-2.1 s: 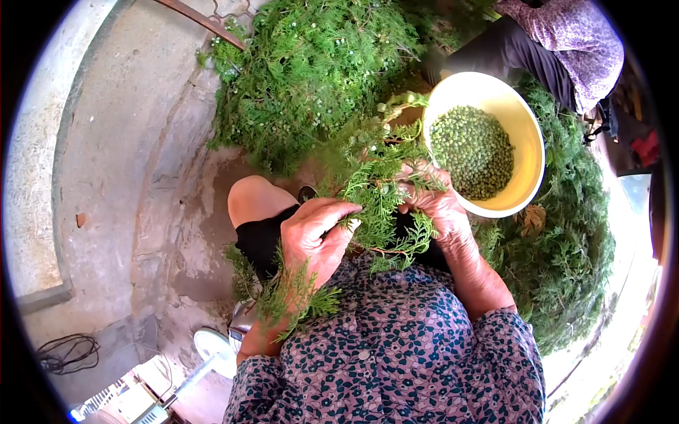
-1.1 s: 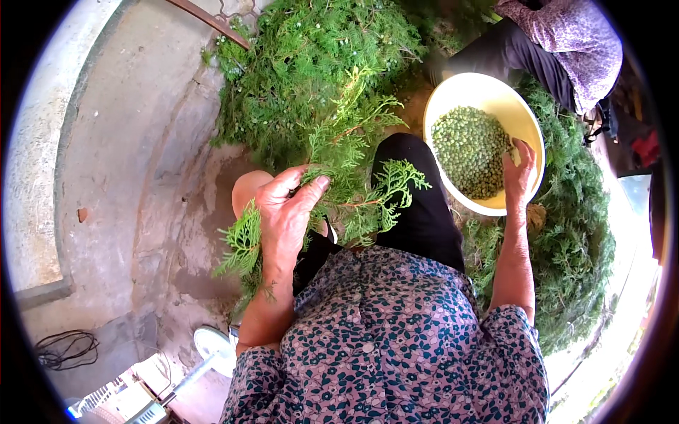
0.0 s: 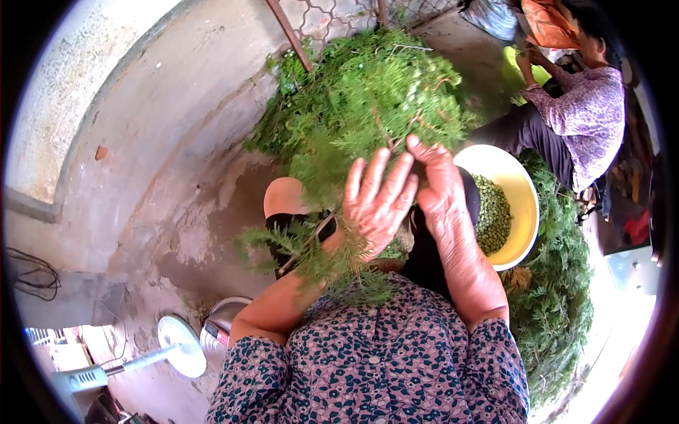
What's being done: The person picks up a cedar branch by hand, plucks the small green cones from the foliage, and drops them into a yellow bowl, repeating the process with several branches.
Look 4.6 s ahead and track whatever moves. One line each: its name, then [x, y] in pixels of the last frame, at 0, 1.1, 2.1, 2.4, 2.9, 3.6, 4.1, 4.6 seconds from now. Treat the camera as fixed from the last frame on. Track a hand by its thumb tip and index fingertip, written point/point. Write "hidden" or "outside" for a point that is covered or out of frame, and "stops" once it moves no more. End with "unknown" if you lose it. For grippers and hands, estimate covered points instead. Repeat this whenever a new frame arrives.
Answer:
green cedar branch: [350, 180] [359, 99] [355, 86] [361, 85] [360, 81] [368, 77] [355, 74] [351, 73]
left hand: [402, 199]/[412, 176] [369, 79]/[368, 75] [369, 86]/[366, 79] [375, 88]/[371, 81] [363, 79]/[360, 75] [377, 88]/[375, 77] [367, 77]/[362, 68] [367, 81]/[363, 71]
right hand: [413, 138]/[410, 135] [372, 102]/[372, 101] [376, 82]/[380, 77] [377, 83]/[382, 78] [384, 89]/[385, 86] [384, 74]/[385, 71] [399, 60]/[400, 56] [378, 68]/[381, 65]

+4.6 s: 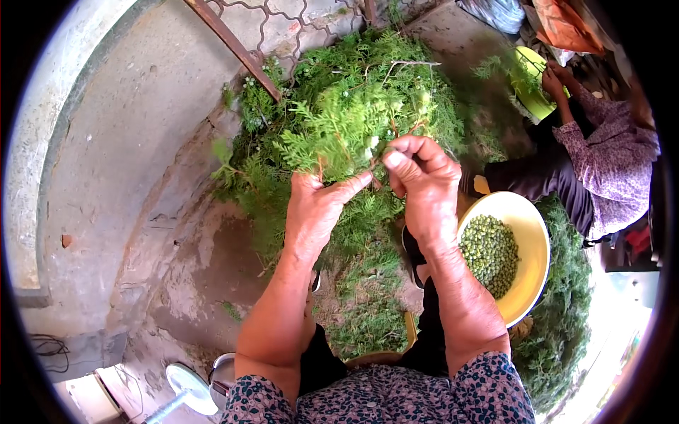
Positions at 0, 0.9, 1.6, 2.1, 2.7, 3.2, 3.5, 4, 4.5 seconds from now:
green cedar branch: [339, 164] [338, 171] [353, 181] [356, 178] [340, 175] stops
left hand: [367, 178]/[360, 155] [362, 181]/[354, 160] [345, 184]/[342, 162] [364, 189]/[358, 165] [357, 191]/[355, 174] [363, 181]/[358, 168] [364, 180]/[361, 169] [365, 184]/[361, 167] [361, 179]/[357, 171]
right hand: [387, 158]/[391, 151] [384, 156]/[383, 148] [390, 164]/[388, 153] [389, 169]/[384, 159] [396, 158]/[392, 148] [381, 174]/[376, 162] [373, 186]/[370, 161] [375, 182]/[369, 163] [378, 173]/[372, 164]

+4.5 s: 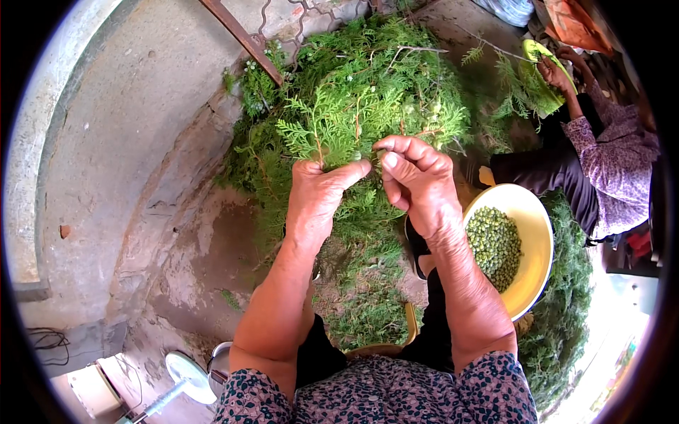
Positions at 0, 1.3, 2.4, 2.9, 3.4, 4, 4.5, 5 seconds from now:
green cedar branch: [345, 159] [346, 159] [309, 192] [302, 188] [306, 190] [326, 154] [348, 163] [306, 183]
left hand: [366, 164]/[362, 155] [362, 148]/[360, 150] [363, 176]/[373, 157] [352, 171]/[360, 154] [362, 179]/[369, 158] [339, 158]/[340, 142] [292, 129]/[317, 131] [301, 145]/[348, 108]
right hand: [384, 158]/[378, 148] [410, 134]/[402, 133] [386, 165]/[386, 154] [455, 123]/[438, 116] [398, 144]/[402, 130] [488, 113]/[472, 106] [462, 117]/[453, 120] [349, 172]/[341, 158]

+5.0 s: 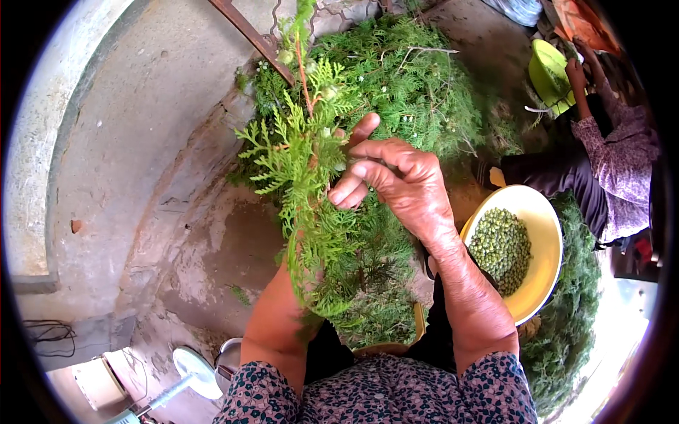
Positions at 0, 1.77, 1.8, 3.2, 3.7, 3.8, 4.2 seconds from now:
green cedar branch: [316, 180] [360, 188] [360, 188] [364, 165] [278, 200] [265, 207] [277, 190]
left hand: [311, 143]/[358, 108] [352, 174]/[370, 159] [362, 173]/[376, 157] [319, 120]/[329, 127] [241, 143]/[264, 130] [234, 148]/[254, 136] [252, 141]/[279, 134]
right hand: [357, 169]/[350, 156] [361, 160]/[361, 147] [361, 162]/[362, 148] [481, 112]/[471, 104] [518, 175]/[514, 170] [524, 203]/[522, 198] [539, 257]/[539, 252]

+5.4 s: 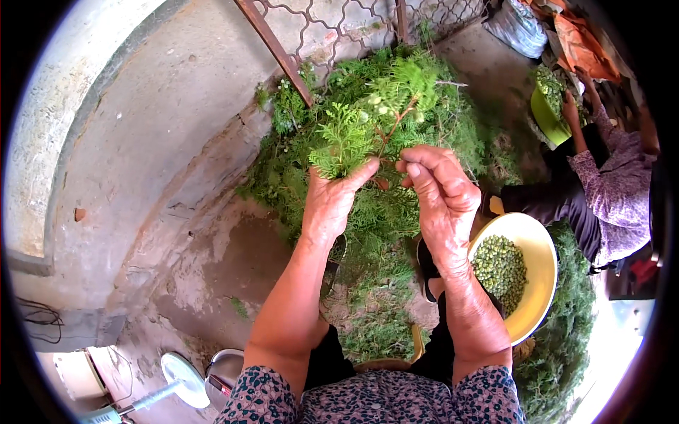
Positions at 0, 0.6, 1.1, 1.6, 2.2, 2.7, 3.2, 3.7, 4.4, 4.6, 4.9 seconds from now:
green cedar branch: [366, 164] [337, 184] [338, 199] [337, 201] [346, 207] [353, 200] [357, 203] [361, 196] [366, 197] stops
left hand: [377, 160]/[366, 139] [381, 186]/[389, 163] [384, 196]/[403, 180] [388, 202]/[393, 182] [390, 208]/[396, 190] [380, 195]/[383, 183] [385, 198]/[386, 187] [377, 191]/[372, 184] [383, 189]/[379, 174] [389, 192]/[385, 178] [391, 196]/[387, 186]
right hand: [411, 169]/[408, 157] [471, 156]/[469, 140] [425, 183]/[429, 156] [457, 160]/[456, 157] [422, 181]/[429, 161] [444, 167]/[443, 161] [462, 153]/[457, 156] [429, 176]/[432, 151] [456, 152]/[449, 152] [421, 178]/[426, 155] [458, 153]/[450, 153]

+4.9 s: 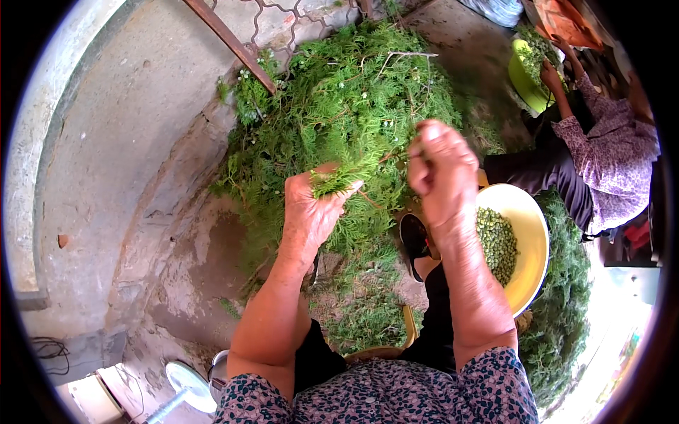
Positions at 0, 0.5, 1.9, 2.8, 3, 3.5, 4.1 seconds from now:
green cedar branch: [334, 185] [344, 192] [342, 191] [268, 183] [268, 198] [299, 235] [356, 297]
left hand: [358, 183]/[353, 172] [349, 176]/[345, 178] [348, 175]/[310, 166] [191, 114]/[195, 107] [144, 137]/[162, 121] [161, 182]/[188, 166] [211, 187]/[232, 160]
right hand: [429, 128]/[420, 129] [406, 155]/[412, 150] [394, 158]/[394, 164] [532, 255]/[531, 245] [541, 264]/[541, 255] [415, 318]/[428, 292] [424, 353]/[422, 352]

